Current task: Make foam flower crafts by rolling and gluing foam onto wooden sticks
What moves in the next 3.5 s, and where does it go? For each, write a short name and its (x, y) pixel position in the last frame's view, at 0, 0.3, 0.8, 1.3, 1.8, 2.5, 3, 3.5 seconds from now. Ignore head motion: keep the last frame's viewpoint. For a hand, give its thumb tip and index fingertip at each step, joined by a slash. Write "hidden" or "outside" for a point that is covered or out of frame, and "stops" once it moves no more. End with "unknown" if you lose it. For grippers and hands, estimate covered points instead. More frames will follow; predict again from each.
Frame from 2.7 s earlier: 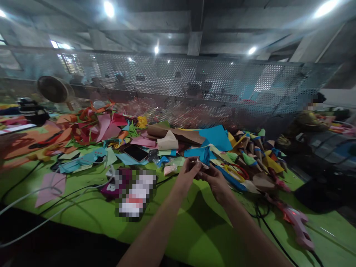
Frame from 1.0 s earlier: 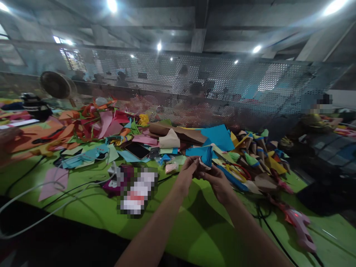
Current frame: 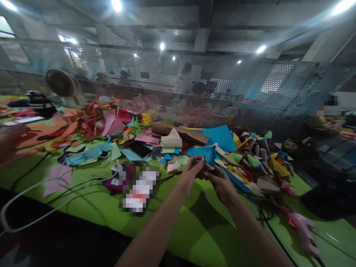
blue and brown rolled foam flower: (209, 159) (209, 159) (209, 159) (209, 159) (209, 155) (202, 154) (205, 155) (216, 152)
right hand: (203, 173)/(202, 166) (203, 172)/(203, 166) (203, 172)/(203, 165) (204, 172)/(203, 167) (204, 169)/(206, 162) (201, 169)/(200, 163) (202, 168)/(202, 165) (213, 162)/(216, 161)

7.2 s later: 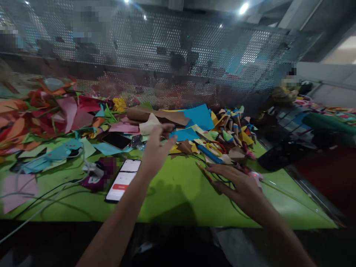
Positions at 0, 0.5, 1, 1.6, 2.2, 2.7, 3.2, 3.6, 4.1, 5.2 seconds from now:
brown foam petal piece: (185, 147) (187, 145) (193, 144) (194, 145) (193, 149) (196, 147) (199, 147) (200, 146) (201, 147) (197, 147)
left hand: (175, 137)/(173, 129) (178, 151)/(183, 150) (186, 150)/(188, 140) (194, 149)/(194, 148) (193, 150)/(193, 149) (193, 153)/(196, 149) (193, 155)/(194, 149) (192, 153)/(193, 151) (193, 153)/(191, 158) (189, 154)/(191, 159)
right hand: (215, 180)/(210, 168) (194, 145)/(192, 140) (194, 148)/(194, 137) (193, 149)/(196, 135) (195, 148)/(199, 149) (197, 148)/(201, 147) (206, 142)/(204, 145) (208, 141)/(207, 145) (208, 142)/(207, 144) (206, 143)/(206, 145)

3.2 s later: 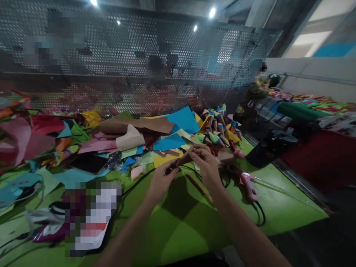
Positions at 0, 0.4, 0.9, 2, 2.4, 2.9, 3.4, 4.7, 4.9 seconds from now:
left hand: (179, 168)/(181, 160) (178, 166)/(180, 163) (179, 167)/(177, 172) stops

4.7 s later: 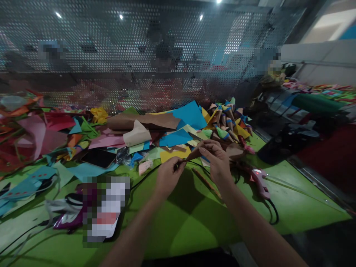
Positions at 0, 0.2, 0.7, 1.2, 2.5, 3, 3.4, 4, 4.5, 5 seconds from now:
brown foam petal piece: (193, 154) (193, 154) (191, 155) (189, 152) (188, 151) (184, 164) (181, 185) (182, 188) (181, 185) (183, 185)
left hand: (184, 163)/(184, 166) (183, 164)/(184, 168) (184, 163)/(185, 169) (184, 162)/(183, 167) (180, 160)/(183, 166) (177, 175)/(176, 170) (165, 195)/(178, 187) (176, 201)/(181, 192) stops
right hand: (200, 148)/(201, 149) (200, 149)/(200, 150) (197, 151)/(197, 151) (196, 150)/(197, 150) (199, 158)/(200, 156) (195, 170)/(194, 168) (194, 189)/(189, 188) (200, 208)/(186, 198) (258, 192)/(254, 185) (258, 184)/(261, 179)

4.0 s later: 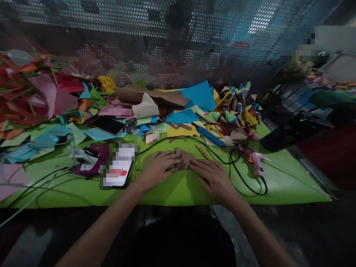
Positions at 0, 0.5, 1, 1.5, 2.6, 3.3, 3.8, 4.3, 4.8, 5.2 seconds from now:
pink hot glue gun: (256, 161) (256, 161) (257, 160) (298, 160) (221, 169) (221, 170) (221, 169) (215, 171) (207, 173) (204, 173)
right hand: (199, 176)/(188, 166) (256, 167)/(253, 162) (255, 165)/(259, 162) (277, 170)/(277, 167) (217, 176)/(221, 183) (219, 177)/(223, 185) (219, 176)/(226, 187) (211, 178)/(210, 182) (203, 179)/(202, 183) (201, 180)/(201, 185)

